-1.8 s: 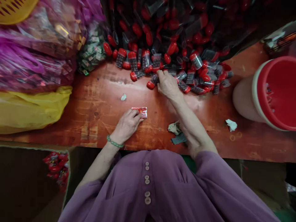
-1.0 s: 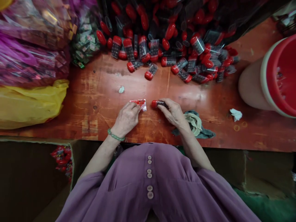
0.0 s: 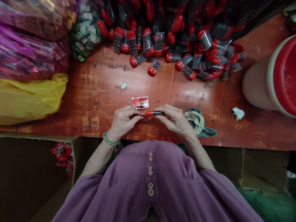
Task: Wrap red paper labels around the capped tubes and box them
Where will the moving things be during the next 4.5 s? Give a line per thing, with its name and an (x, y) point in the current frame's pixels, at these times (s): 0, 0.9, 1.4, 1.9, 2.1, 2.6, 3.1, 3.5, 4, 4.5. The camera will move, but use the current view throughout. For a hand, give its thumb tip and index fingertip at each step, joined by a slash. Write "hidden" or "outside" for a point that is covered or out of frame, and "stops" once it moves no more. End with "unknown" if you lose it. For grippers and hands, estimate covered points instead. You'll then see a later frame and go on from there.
clear tube with red cap: (154, 113) (153, 116) (156, 114) (148, 119) (151, 115) (155, 118) (153, 118) (153, 118) (149, 114) (148, 114)
red printed label sleeve: (141, 114) (141, 118) (144, 117) (142, 120) (140, 120) (144, 120) (140, 117) (140, 116) (134, 111) (133, 107)
left hand: (143, 116)/(142, 116) (144, 119)/(141, 119) (144, 120)/(142, 119) (144, 122)/(143, 122) (145, 123)/(147, 121) (150, 119)/(149, 122) (147, 119)/(147, 120) (149, 117)/(149, 119) (143, 112)/(143, 116) (143, 110)/(140, 109)
right hand: (157, 116)/(152, 112) (154, 118)/(150, 116) (158, 116)/(154, 114) (150, 121)/(146, 121) (149, 119)/(146, 119) (150, 122)/(144, 118) (149, 119)/(144, 114) (150, 118)/(145, 112) (144, 117)/(143, 110) (147, 117)/(145, 112)

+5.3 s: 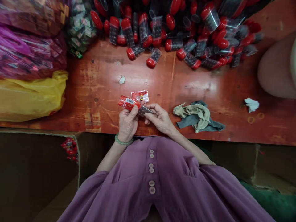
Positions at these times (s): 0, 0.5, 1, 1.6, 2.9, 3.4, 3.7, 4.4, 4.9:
clear tube with red cap: (145, 110) (145, 109) (142, 107) (141, 104) hidden hidden hidden hidden hidden
red printed label sleeve: (129, 104) (130, 102) (127, 100) (130, 98) hidden hidden hidden hidden hidden
clear tube with red cap: (154, 58) (154, 58) (154, 58) (154, 58) (154, 58) (154, 58) (154, 58) (154, 58) (155, 69)
crumpled beige rag: (194, 114) (194, 114) (194, 114) (194, 114) (194, 114) (185, 109) (186, 109) (194, 112) (194, 112)
right hand: (145, 114)/(145, 109) (142, 113)/(144, 108) (140, 111)/(141, 102) (138, 109)/(140, 100) (144, 103)/(141, 96) (178, 109)/(186, 107) (180, 110)/(185, 115) (172, 69)/(162, 64) (151, 71)/(153, 70)

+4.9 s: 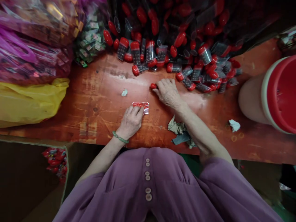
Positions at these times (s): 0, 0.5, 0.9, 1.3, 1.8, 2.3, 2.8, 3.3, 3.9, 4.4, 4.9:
clear tube with red cap: (156, 86) (164, 111) (161, 121) (159, 134) (161, 136) (160, 137) (161, 136) (158, 133) (157, 134) (147, 129) (146, 126)
red printed label sleeve: (141, 107) (142, 109) (142, 116) (144, 121) (146, 124) (147, 127) (148, 128) (147, 129) (147, 127) (137, 123) (134, 120)
left hand: (143, 113)/(145, 109) (141, 110)/(142, 112) (143, 119)/(142, 121) (141, 125)/(145, 125) (144, 127)/(147, 128) (145, 130)/(149, 130) (146, 131)/(149, 131) (147, 134)/(151, 131) (148, 135)/(155, 133) (136, 132)/(142, 128) (141, 123)/(141, 121)
right hand: (153, 88)/(155, 87) (168, 103)/(160, 103) (162, 118)/(158, 110) (157, 129)/(150, 119) (158, 132)/(149, 122) (157, 133)/(148, 125) (157, 132)/(148, 125) (154, 128)/(148, 126) (153, 128)/(149, 127) (145, 131)/(141, 125) (144, 130)/(142, 118)

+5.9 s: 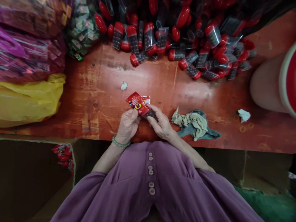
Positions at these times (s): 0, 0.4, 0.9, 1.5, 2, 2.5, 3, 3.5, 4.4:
clear tube with red cap: (148, 113) (149, 114) (147, 122) (145, 120) (144, 124) (149, 125) (153, 121) (147, 119) (142, 114)
red printed label sleeve: (137, 104) (137, 107) (132, 114) (134, 110) (133, 116) (145, 106) (149, 102) (137, 108) (131, 106)
left hand: (139, 110)/(144, 110) (144, 115)/(145, 114) (144, 120)/(146, 114) (143, 121)/(144, 117) (143, 125)/(143, 118) (140, 129)/(137, 114) (142, 160)/(139, 157) (146, 118)/(146, 115) (140, 114)/(140, 112)
right hand: (148, 118)/(145, 105) (147, 120)/(144, 107) (142, 126)/(144, 117) (140, 125)/(141, 119) (140, 129)/(140, 122) (150, 124)/(147, 125) (154, 122)/(152, 124) (143, 123)/(143, 118) (138, 120)/(138, 113)

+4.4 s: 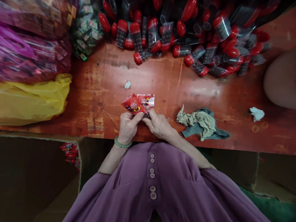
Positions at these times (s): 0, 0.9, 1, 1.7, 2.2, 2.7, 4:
clear tube with red cap: (146, 113) (142, 113) (141, 113) (139, 114) (140, 115) (139, 118) (139, 115)
red printed label sleeve: (134, 105) (134, 103) (130, 103) (127, 105) (127, 107) (128, 108) (128, 104)
left hand: (144, 112)/(144, 110) (139, 111)/(139, 108) (137, 111)/(137, 108) (137, 111)/(141, 109) (137, 114)/(137, 111) (137, 118)/(138, 115) (138, 111)/(141, 110)
right hand: (141, 118)/(141, 112) (140, 117)/(139, 115) (139, 117)/(138, 114) (137, 119)/(138, 119) (138, 120)/(138, 118) (140, 119)/(138, 121) (141, 115)/(140, 120)

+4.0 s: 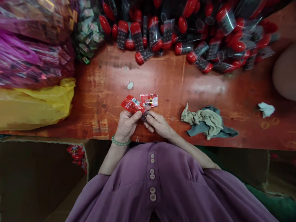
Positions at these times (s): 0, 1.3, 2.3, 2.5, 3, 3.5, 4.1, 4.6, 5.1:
clear tube with red cap: (143, 115) (145, 113) (144, 113) (145, 112) (146, 110) (143, 110) (144, 113) (149, 114) (149, 114)
red printed label sleeve: (132, 105) (133, 103) (133, 102) (133, 102) (133, 102) (130, 103) (129, 107) (134, 106) (138, 109)
left hand: (142, 112)/(145, 110) (139, 112)/(141, 112) (143, 107)/(146, 108) (144, 107)/(146, 108) (145, 107)/(144, 106) (140, 107)/(142, 103) (136, 107)/(144, 102) (145, 112)/(146, 115) (144, 110)/(144, 110)
right hand: (146, 116)/(144, 121) (145, 114)/(143, 117) (146, 113)/(143, 116) (146, 113)/(141, 114) (144, 114)/(142, 113) (141, 113)/(140, 112) (140, 115)/(138, 114) (141, 120)/(139, 107) (142, 120)/(142, 108)

